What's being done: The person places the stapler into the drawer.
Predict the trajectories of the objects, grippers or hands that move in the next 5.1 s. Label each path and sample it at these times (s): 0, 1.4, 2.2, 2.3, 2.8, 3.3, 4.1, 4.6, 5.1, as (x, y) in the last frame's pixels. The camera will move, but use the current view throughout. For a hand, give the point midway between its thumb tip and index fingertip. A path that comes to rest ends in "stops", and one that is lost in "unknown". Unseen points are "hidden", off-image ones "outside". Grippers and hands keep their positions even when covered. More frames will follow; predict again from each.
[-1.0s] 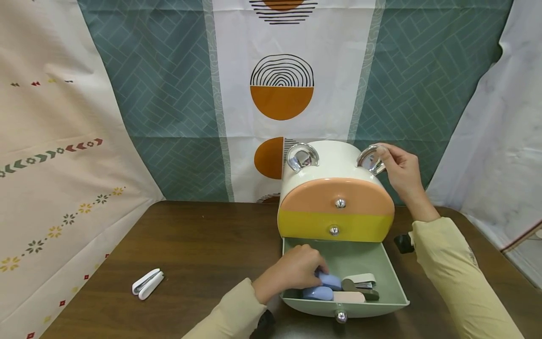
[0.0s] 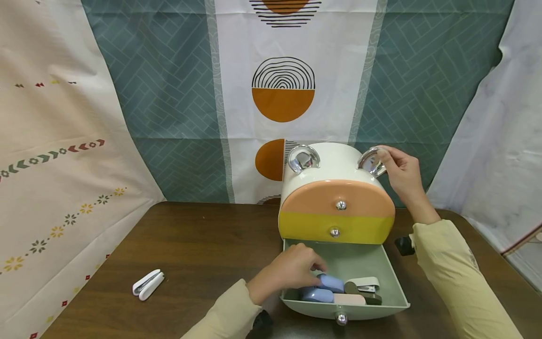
white mini stapler: (149, 284) (149, 284) (150, 284) (150, 284) (160, 277) (198, 259) (270, 255) (299, 261) (307, 277)
left hand: (321, 280) (166, 262) (147, 281) (147, 282) (158, 277) (198, 260) (269, 257) (297, 265) (297, 280)

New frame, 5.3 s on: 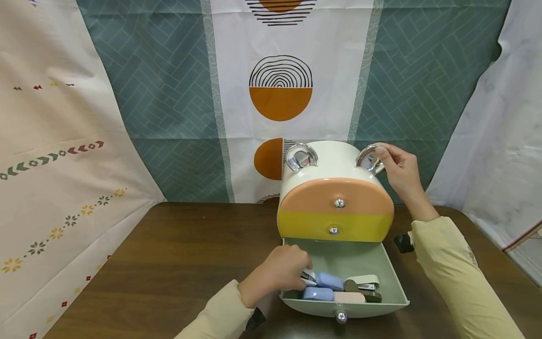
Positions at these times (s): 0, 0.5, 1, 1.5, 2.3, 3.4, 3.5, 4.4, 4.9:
green organizer drawer: (341, 281) (341, 281) (341, 281) (341, 281) (341, 281) (342, 279) (341, 279) (338, 269) (335, 254)
left hand: (302, 282) (302, 284) (303, 277) (296, 272) (323, 320) (336, 325) (336, 325) (331, 306) (326, 276)

